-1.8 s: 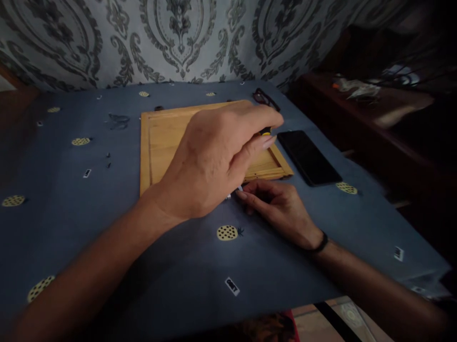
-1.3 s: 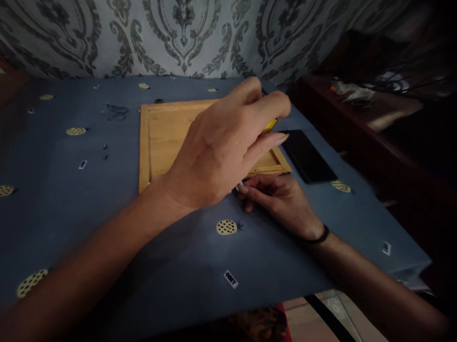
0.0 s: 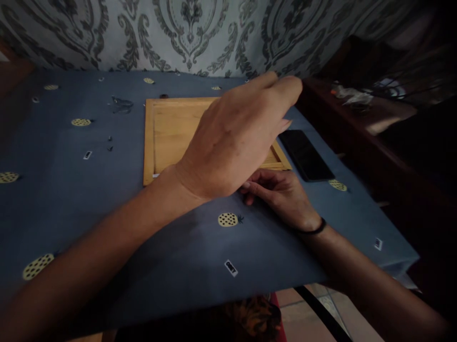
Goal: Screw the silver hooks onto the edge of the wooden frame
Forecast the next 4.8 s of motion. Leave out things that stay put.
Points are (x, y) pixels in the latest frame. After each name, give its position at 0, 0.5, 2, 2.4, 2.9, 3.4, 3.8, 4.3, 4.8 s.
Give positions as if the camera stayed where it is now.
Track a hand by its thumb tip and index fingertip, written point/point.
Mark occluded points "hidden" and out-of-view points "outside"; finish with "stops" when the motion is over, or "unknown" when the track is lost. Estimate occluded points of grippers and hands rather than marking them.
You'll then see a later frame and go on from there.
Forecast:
yellow and black screwdriver: hidden hidden (284, 111) (282, 117) (283, 117) (284, 118) (295, 101) (289, 114) (292, 118)
left hand: (281, 115)/(282, 124) (287, 120)/(286, 129) (302, 96)/(286, 108) (284, 114)/(287, 119) (293, 118)/(292, 124) (306, 109)/(314, 111) (299, 93)/(288, 103) (311, 99)/(288, 119) (308, 102)/(288, 124)

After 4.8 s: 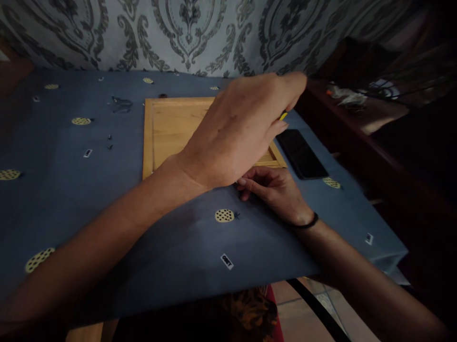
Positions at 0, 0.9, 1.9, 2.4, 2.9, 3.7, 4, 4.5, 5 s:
yellow and black screwdriver: (283, 117) (276, 119) (282, 121) (282, 123) (282, 125) (279, 127) (280, 130) (277, 106) (277, 115)
left hand: (295, 101)/(280, 122) (286, 114)/(291, 115) (282, 117)/(284, 126) (283, 120)/(290, 128) (282, 129)/(293, 129) (273, 130)/(288, 130) (271, 135)/(288, 134) (296, 102)/(284, 114) (285, 113)/(275, 120)

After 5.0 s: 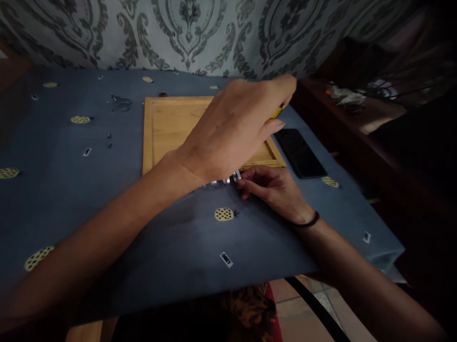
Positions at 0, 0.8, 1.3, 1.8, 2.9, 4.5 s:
yellow and black screwdriver: (276, 113) hidden hidden (277, 125) (269, 123) hidden
left hand: (285, 111)/(275, 118) (291, 119)/(286, 124) (282, 119)/(284, 119) (274, 126)/(285, 129) (274, 122)/(279, 120) (287, 116)/(293, 120)

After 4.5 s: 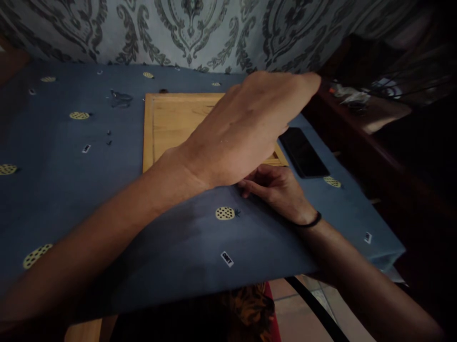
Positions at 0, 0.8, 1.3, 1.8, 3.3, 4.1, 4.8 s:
left hand: (293, 114)/(299, 118) (288, 122)/(288, 124) (279, 122)/(300, 118) (279, 124)/(285, 127) (285, 117)/(284, 127) (285, 127)/(296, 130) (266, 126)/(283, 131)

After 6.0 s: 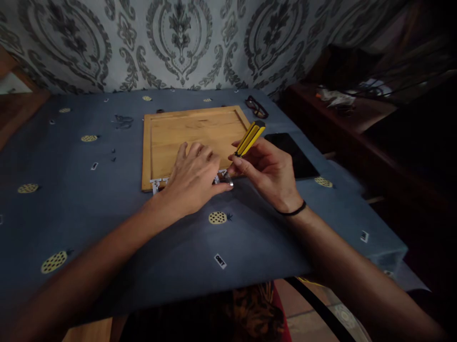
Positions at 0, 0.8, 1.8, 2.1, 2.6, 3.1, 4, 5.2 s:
yellow and black screwdriver: (244, 147) (245, 147) (236, 146) (231, 147) (232, 151) (236, 155) (232, 156) (234, 153)
left hand: (229, 185)/(217, 168) (231, 185)/(219, 174) stops
right hand: (228, 161)/(232, 151) (231, 161)/(233, 150) (235, 133)/(231, 134) (234, 117)/(233, 128) (231, 87)/(250, 137) (281, 69)/(254, 148) (245, 90)/(262, 146) (251, 91)/(250, 148)

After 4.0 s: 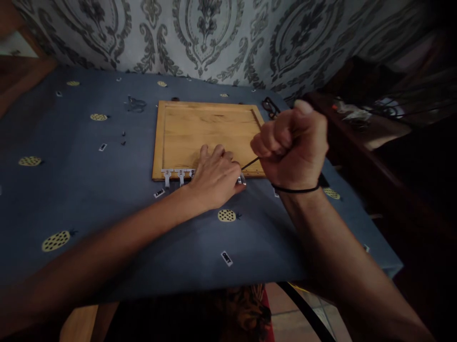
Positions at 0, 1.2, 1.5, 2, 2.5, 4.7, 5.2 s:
yellow and black screwdriver: (265, 153) (266, 150) (272, 143) (274, 146) (266, 152) (275, 162) (275, 160)
left hand: (243, 185)/(231, 176) (243, 183)/(230, 174) (243, 185)/(230, 174) (243, 184)/(230, 174) (242, 184)/(229, 175) (84, 123)/(95, 121) (112, 140)/(129, 137)
right hand: (311, 78)/(298, 146) (309, 82)/(281, 148) (323, 79)/(277, 140) (296, 98)/(278, 138) (294, 93)/(276, 144) (299, 121)/(276, 160) unknown

